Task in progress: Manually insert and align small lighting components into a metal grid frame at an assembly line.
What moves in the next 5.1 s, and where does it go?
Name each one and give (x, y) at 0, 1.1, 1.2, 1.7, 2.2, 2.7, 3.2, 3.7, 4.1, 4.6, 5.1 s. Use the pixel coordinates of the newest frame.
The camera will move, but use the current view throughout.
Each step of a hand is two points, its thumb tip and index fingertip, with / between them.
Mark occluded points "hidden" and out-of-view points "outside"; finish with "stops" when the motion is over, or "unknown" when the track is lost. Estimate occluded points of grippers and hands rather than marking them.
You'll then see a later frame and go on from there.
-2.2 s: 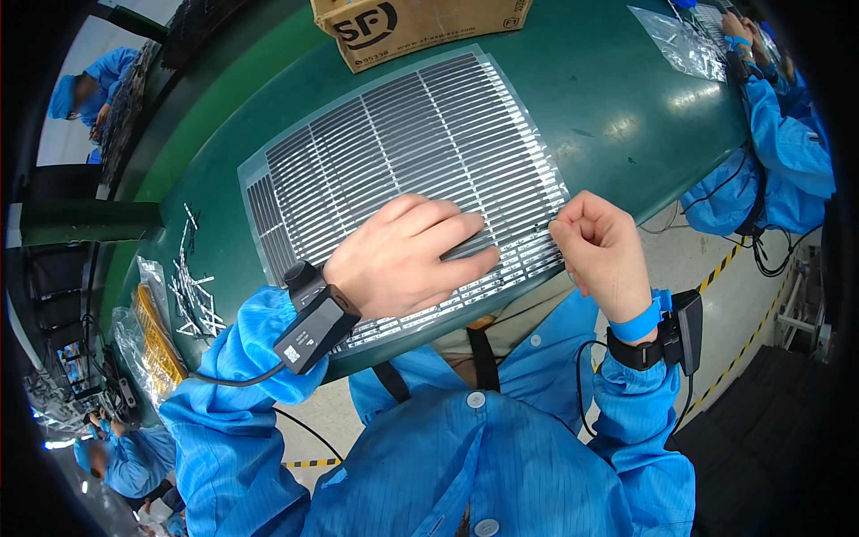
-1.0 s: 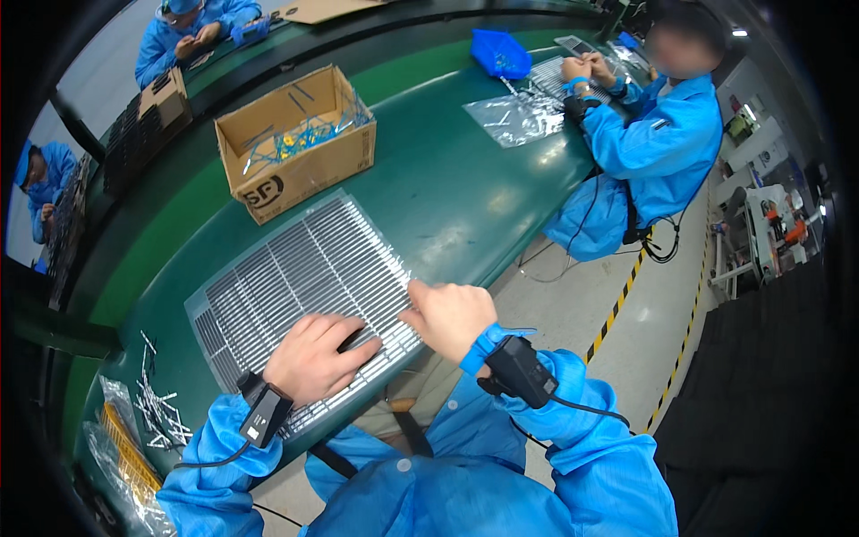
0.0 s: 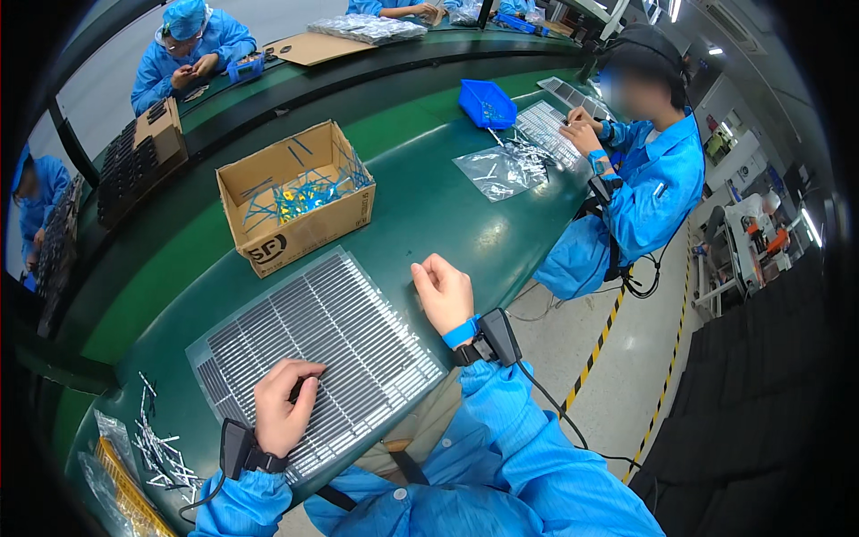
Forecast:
left hand: (313, 380)/(320, 369) (319, 400)/(314, 374) (324, 392)/(316, 361) (313, 415)/(295, 368) (310, 416)/(293, 370) (311, 407)/(298, 362) (319, 402)/(309, 364) (346, 425)/(310, 371) (347, 446)/(307, 397) (352, 458)/(310, 401) (335, 476)/(294, 426)
right hand: (414, 265)/(424, 277) (408, 279)/(415, 290) (408, 285)/(414, 294) (399, 317)/(409, 317) (402, 322)/(409, 322) (417, 294)/(427, 297) (401, 297)/(407, 303) (421, 264)/(428, 246) (420, 259)/(431, 232) (420, 317)/(418, 274) (399, 387)/(388, 328)

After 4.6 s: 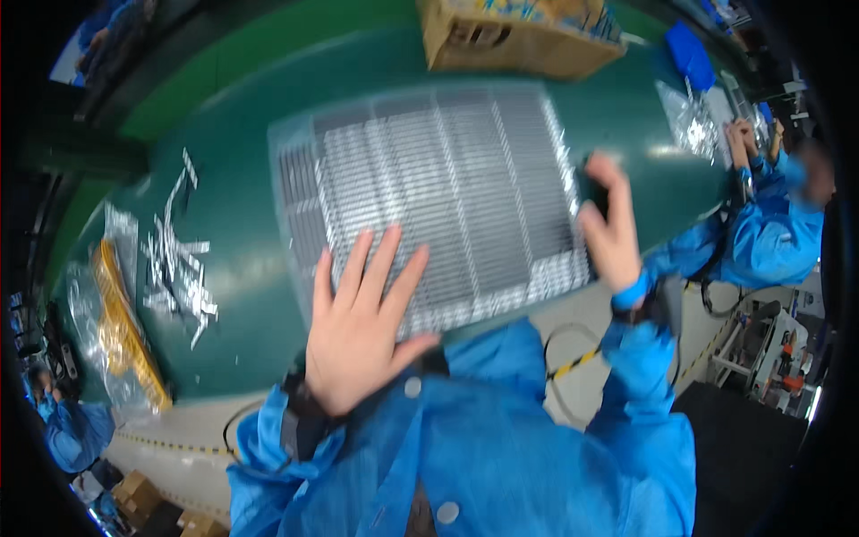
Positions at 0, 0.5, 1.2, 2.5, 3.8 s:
left hand: (431, 335)/(421, 249) (395, 349)/(377, 273) (520, 291)/(529, 256) (529, 288)/(538, 267) (530, 286)/(539, 260)
right hand: (574, 211)/(592, 167) (522, 274)/(547, 205) (567, 284)/(573, 267) (577, 274)/(579, 262) (575, 273)/(577, 258)

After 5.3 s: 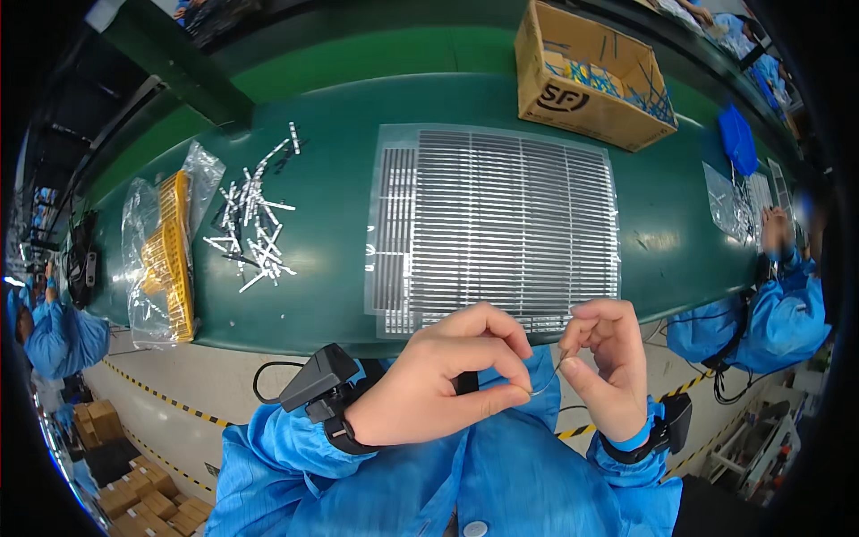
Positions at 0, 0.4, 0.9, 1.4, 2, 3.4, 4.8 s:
clear film sheet with black strips: (497, 222) (497, 222) (497, 222) (507, 225) (506, 227) (478, 207) (478, 207)
thin white light strip: (548, 380) (530, 367) (516, 314) (593, 232) (557, 164) (463, 170) (461, 169)
left hand: (516, 401)/(522, 392) (490, 366)/(491, 357) (473, 312)/(471, 299) (476, 255)/(466, 184) (468, 292)/(439, 192) (390, 187)/(425, 169) (387, 191)/(428, 169)
right hand: (559, 366)/(575, 311) (556, 388)/(556, 358) (543, 318)/(547, 313) (607, 227)/(605, 237) (583, 160)/(589, 173) (489, 171)/(504, 168) (486, 172)/(500, 167)

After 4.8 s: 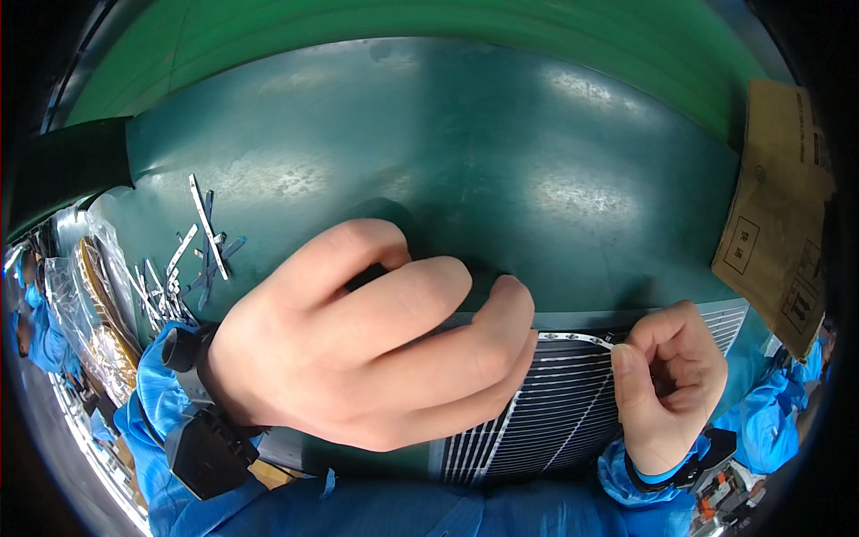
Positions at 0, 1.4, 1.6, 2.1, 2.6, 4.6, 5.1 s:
clear film sheet with black strips: (570, 396) (570, 396) (570, 396) (570, 396) (570, 396) (580, 402) (605, 392)
left hand: (424, 339)/(517, 338) (444, 335)/(524, 336) (442, 333)/(530, 333) (436, 332)/(524, 333) (434, 328)/(528, 330) (448, 487)/(513, 470) (473, 469)/(519, 448)
right hand: (608, 346)/(633, 353) (603, 333)/(624, 347) (600, 331)/(622, 344) (608, 334)/(630, 333) (601, 332)/(621, 321) (604, 314)/(638, 288) (692, 310)/(701, 299)

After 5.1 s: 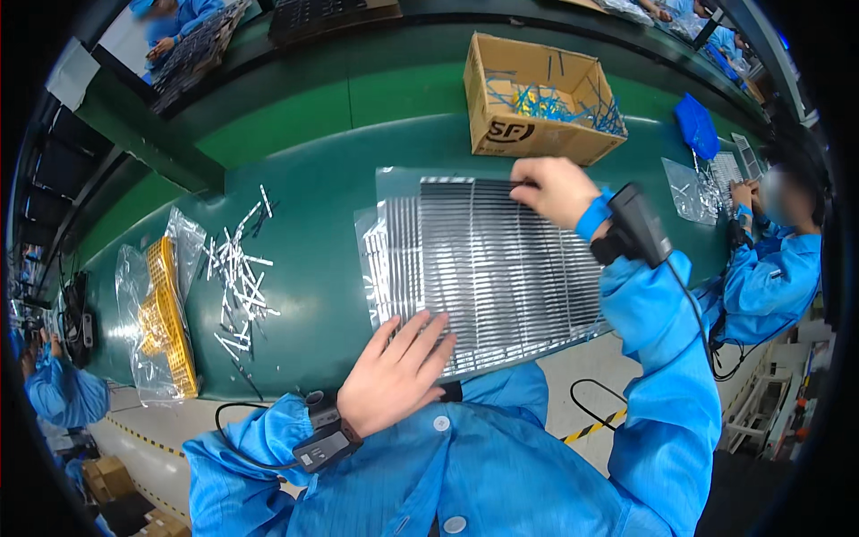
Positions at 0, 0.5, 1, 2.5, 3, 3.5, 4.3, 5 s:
clear film sheet with black strips: (490, 268) (517, 241) (568, 200) (451, 293) (461, 304) (461, 306) (453, 295) (446, 264)
clear film sheet with white light strips: (476, 289) (476, 289) (476, 289) (476, 289) (476, 289) (476, 289) (463, 270) (455, 236)
left hand: (439, 397)/(455, 340) (449, 396)/(483, 347) (443, 395)/(475, 342) (388, 374)/(359, 306) (421, 429)/(439, 411) (418, 418)/(436, 386) (408, 401)/(430, 376) (389, 352)/(415, 335)
right hand: (515, 194)/(520, 187) (576, 189)/(573, 181) (673, 241)/(663, 233) (556, 343)/(565, 291) (552, 388)/(564, 354) (558, 369)/(557, 335) (557, 356)/(546, 328) (541, 324)/(531, 294)

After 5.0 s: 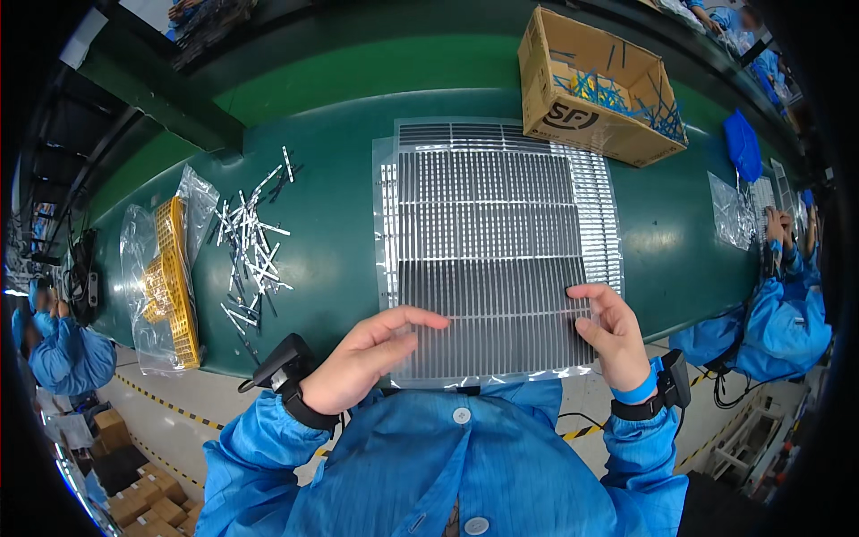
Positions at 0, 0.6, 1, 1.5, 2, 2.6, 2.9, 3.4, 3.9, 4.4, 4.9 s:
clear film sheet with black strips: (490, 252) (498, 304) (497, 287) (492, 271) stops
pile of loose white and black strips: (250, 248) (250, 248) (250, 248) (250, 248) (250, 248) (286, 217) (299, 219) (304, 235) (303, 241) (285, 244) (287, 248)
left hand: (416, 341)/(445, 325) (435, 407)/(457, 401) (419, 388)/(439, 381) (402, 412)/(417, 394) (286, 339)/(225, 294) (343, 275)/(312, 210) (318, 269)/(286, 184) (300, 255)/(289, 219) (300, 237)/(292, 215) (255, 217)/(251, 213) (291, 257)/(286, 225)
right hand: (575, 328)/(570, 295) (573, 381)/(573, 354) (570, 373)/(587, 325) (604, 374)/(634, 330) (489, 367)/(512, 296) (492, 370)/(506, 302) (492, 375)/(509, 306) (528, 358)/(529, 315) (524, 344)/(521, 306) (525, 331)/(523, 297) (524, 330)/(522, 295)

